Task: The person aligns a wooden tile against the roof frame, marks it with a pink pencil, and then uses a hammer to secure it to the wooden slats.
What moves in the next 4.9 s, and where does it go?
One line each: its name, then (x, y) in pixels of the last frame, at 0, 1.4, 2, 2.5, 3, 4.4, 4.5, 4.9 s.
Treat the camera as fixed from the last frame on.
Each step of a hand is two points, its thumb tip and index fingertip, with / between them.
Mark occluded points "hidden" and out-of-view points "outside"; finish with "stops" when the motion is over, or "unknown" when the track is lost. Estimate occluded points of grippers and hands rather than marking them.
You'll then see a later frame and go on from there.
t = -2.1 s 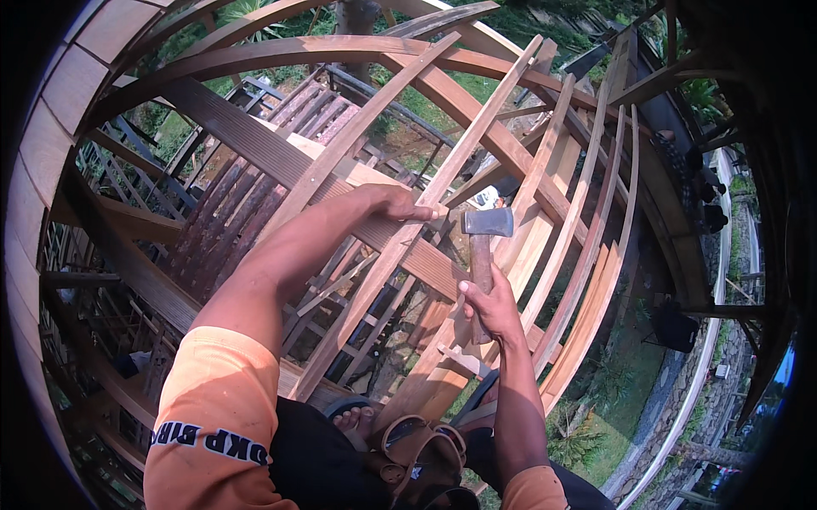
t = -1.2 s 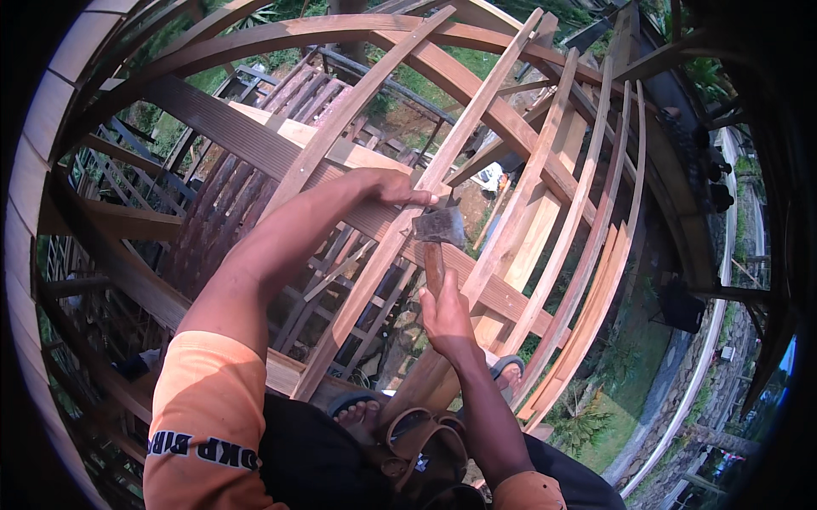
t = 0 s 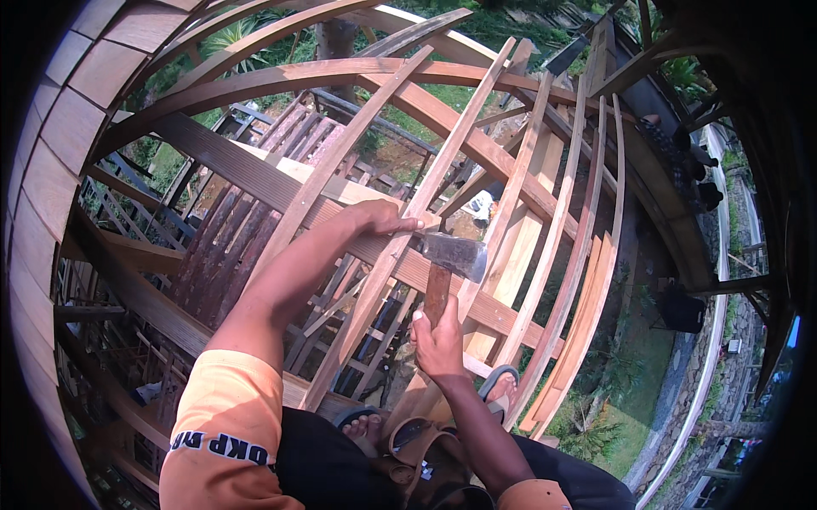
hatchet-style hammer with wooden handle: (442, 278) (404, 276) (493, 259) (426, 281) (456, 329) (503, 103) (500, 93) (501, 102)
short wooden spacer stick: (475, 366) (475, 366) (475, 366) (475, 366) (459, 352) (482, 156) (483, 140) (493, 122)
left hand: (423, 229)/(391, 223) (290, 247)/(270, 268) (289, 255)/(268, 273) (289, 256)/(268, 268) (274, 247)/(259, 256) (275, 267)/(257, 264) (269, 266)/(251, 253) (441, 210)/(408, 178)
right hand: (421, 310)/(430, 305) (400, 307)/(407, 302) (456, 292)/(461, 277) (406, 323)/(412, 326) (453, 355)/(470, 342) (465, 110)/(453, 123) (461, 98)/(449, 110) (474, 98)/(456, 109)

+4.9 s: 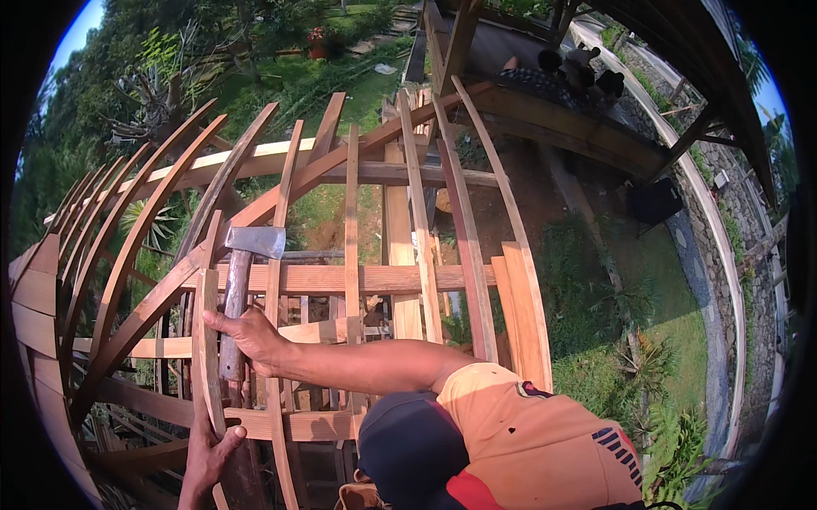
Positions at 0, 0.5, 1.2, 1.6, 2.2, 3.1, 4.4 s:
hatchet-style hammer with wooden handle: (239, 280) (293, 275) (277, 283) (236, 288) (244, 280) (334, 279) (301, 240)
short wooden spacer stick: (209, 351) (281, 337) (232, 287) (208, 297) (220, 302) (224, 297) (228, 297)
left hand: (237, 427)/(219, 398) (257, 379)/(245, 385) (212, 386)/(189, 395) (225, 379)/(201, 393) (221, 378)/(197, 390) (208, 283)/(180, 294) (217, 280)/(190, 298)
right hand: (205, 314)/(210, 323) (310, 301)/(303, 276) (299, 298)/(292, 282) (263, 295)/(255, 282) (266, 301)/(258, 283) (338, 286)/(338, 286) (307, 250)/(311, 250)

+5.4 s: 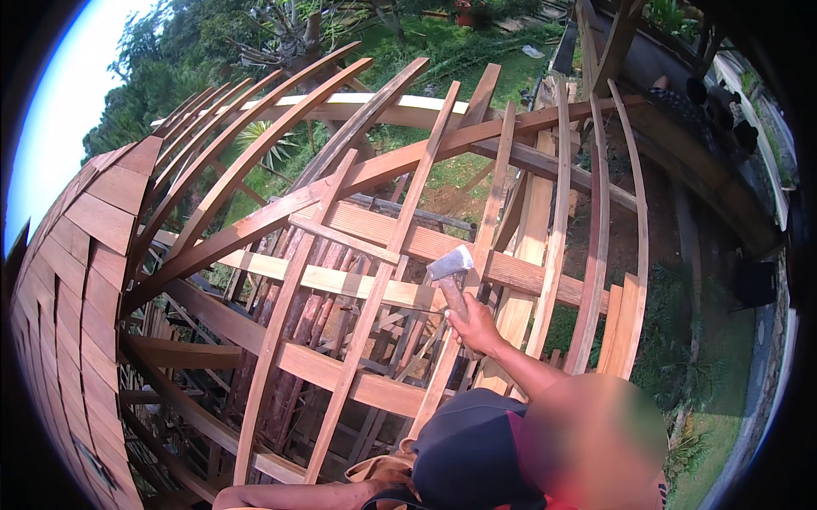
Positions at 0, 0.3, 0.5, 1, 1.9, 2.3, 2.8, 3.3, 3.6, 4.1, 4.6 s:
hatchet-style hammer with wooden handle: (452, 286) (452, 285) (448, 286) (445, 284) (456, 282) (455, 290) (446, 271) (425, 220) (420, 230) (437, 214) (429, 216)
short wooden spacer stick: (345, 240) (345, 240) (345, 240) (345, 240) (345, 240) (345, 240) (345, 240) (345, 240) (345, 240) (343, 242) (332, 280)
left hand: (411, 502)/(413, 501) (414, 504)/(421, 502) (410, 505)/(419, 502) (393, 471)/(404, 467) (372, 256)/(374, 251) (399, 222)/(393, 219) (403, 223)/(396, 225) (405, 229)/(399, 229) (406, 229)/(401, 229) (384, 251)/(364, 238) (388, 305)/(349, 300)
right hand: (448, 313)/(454, 307) (448, 311)/(455, 309) (444, 310)/(451, 307) (439, 307)/(448, 304) (445, 308)/(454, 307) (448, 314)/(458, 315) (453, 301)/(454, 280) (441, 254)/(441, 224) (437, 258)/(436, 226) (444, 246)/(447, 218) (432, 254)/(436, 231)

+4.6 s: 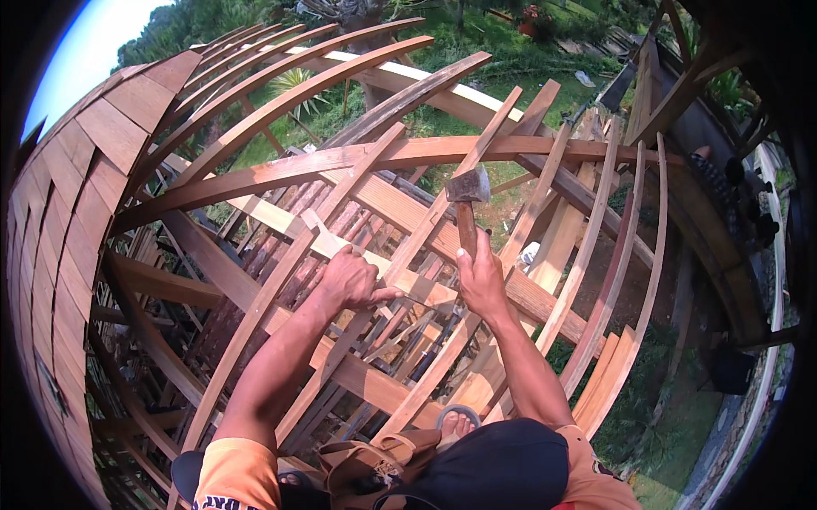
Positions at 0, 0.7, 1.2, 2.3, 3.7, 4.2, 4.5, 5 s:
hatchet-style hammer with wooden handle: (466, 217) (589, 212) (615, 228) (611, 263) (482, 223) (464, 213) (515, 217) (459, 259)
short wooden spacer stick: (345, 255) (340, 311) stops
left hand: (398, 297)/(358, 280) (384, 307)/(364, 303) (380, 306)/(362, 308) (381, 306)/(364, 305) (380, 304)/(364, 306) (379, 305)/(363, 305) (380, 304)/(366, 306) (373, 307)/(365, 306)
right hand: (459, 258)/(468, 235) (518, 222)/(544, 188) (543, 222)/(576, 186) (543, 249)/(566, 216) (468, 254)/(477, 240) (448, 249)/(461, 228) (512, 238)/(504, 230) (442, 259)/(441, 263)

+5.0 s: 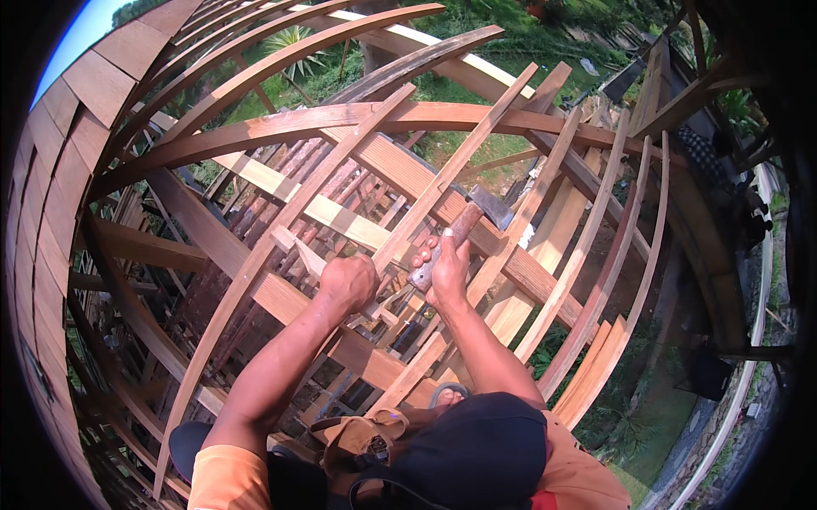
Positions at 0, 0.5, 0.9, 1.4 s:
hatchet-style hammer with wooden handle: (462, 229) (460, 195) (503, 171) (523, 151)
right hand: (445, 228)/(443, 232) (467, 215)/(478, 204) (485, 212)/(494, 202) (513, 171)/(513, 168)

